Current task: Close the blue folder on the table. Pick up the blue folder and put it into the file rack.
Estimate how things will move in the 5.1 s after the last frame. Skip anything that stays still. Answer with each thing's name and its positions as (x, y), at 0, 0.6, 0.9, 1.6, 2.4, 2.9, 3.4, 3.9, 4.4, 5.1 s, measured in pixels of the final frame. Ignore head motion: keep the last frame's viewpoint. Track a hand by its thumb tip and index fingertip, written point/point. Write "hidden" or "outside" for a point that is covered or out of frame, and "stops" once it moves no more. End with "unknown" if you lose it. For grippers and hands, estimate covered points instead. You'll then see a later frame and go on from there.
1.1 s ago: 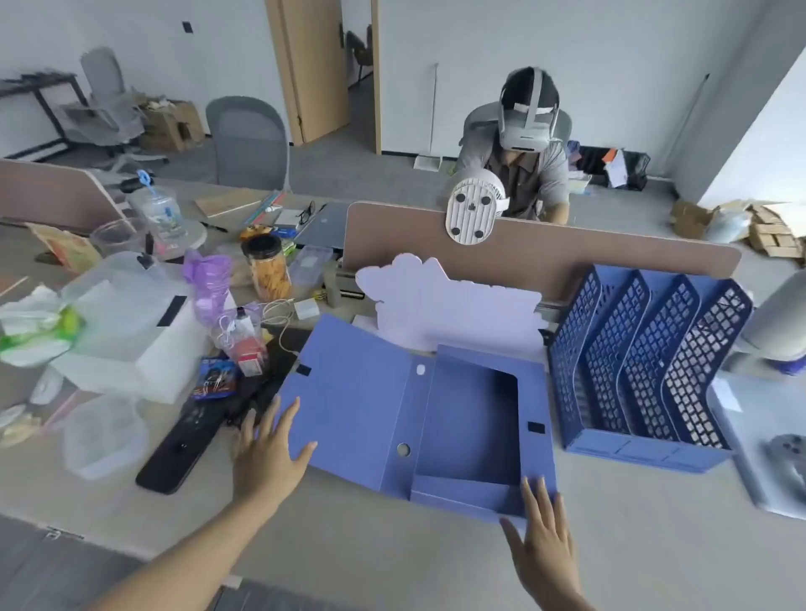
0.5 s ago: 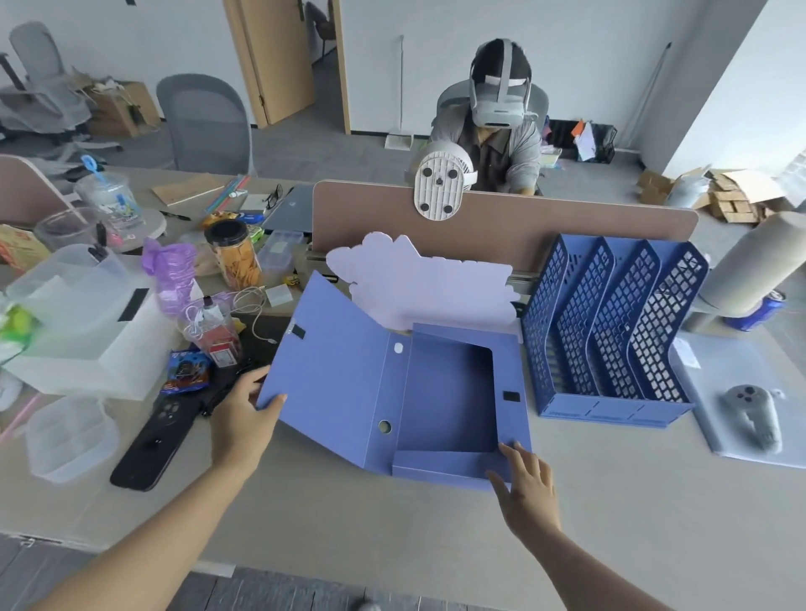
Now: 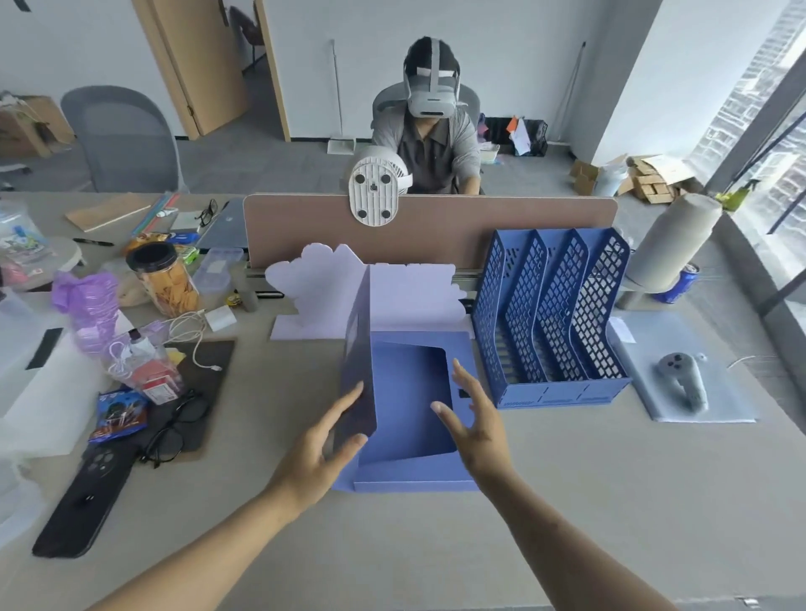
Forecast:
blue box folder: (401, 397) (423, 401) (421, 408) (425, 414) (423, 412) (401, 376) (495, 289) (604, 340) (586, 309) (566, 274)
left hand: (368, 433)/(364, 387) (402, 424)/(371, 376) (401, 429)/(355, 387) (409, 435)/(363, 387) (410, 437)/(372, 367) (386, 416)/(336, 345) (469, 344)/(422, 256) (611, 333)/(565, 283) (626, 279)/(574, 211) (588, 286)/(564, 194)
right hand: (433, 404)/(453, 363) (468, 418)/(478, 389) (472, 440)/(482, 410) (480, 459)/(487, 425) (463, 450)/(478, 396) (451, 378)/(465, 362) (576, 281)/(600, 267) (648, 351)/(696, 324) (626, 317)/(671, 300) (567, 321)/(615, 297)

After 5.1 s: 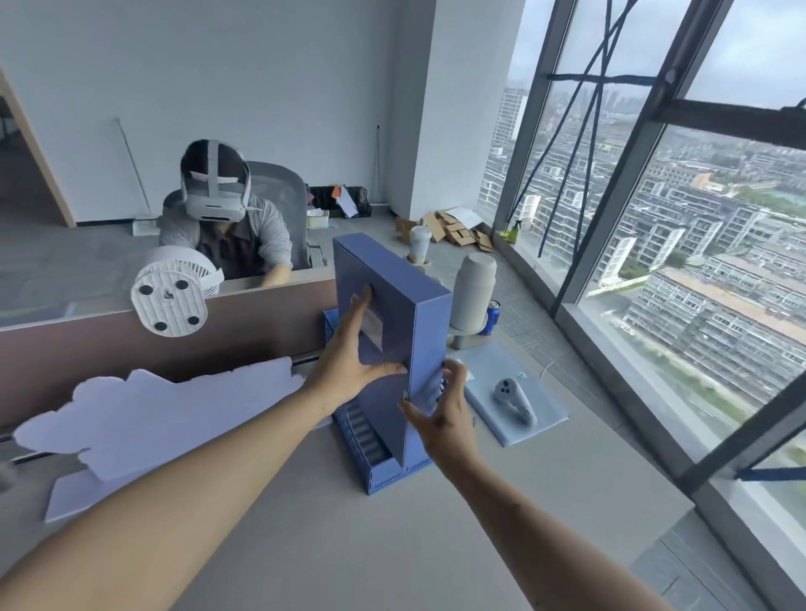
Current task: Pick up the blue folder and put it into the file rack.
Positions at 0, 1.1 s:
blue box folder: (392, 350) (371, 371)
left hand: (408, 366)/(366, 283) (370, 416)/(345, 345)
right hand: (400, 402)/(434, 368) (370, 440)/(398, 407)

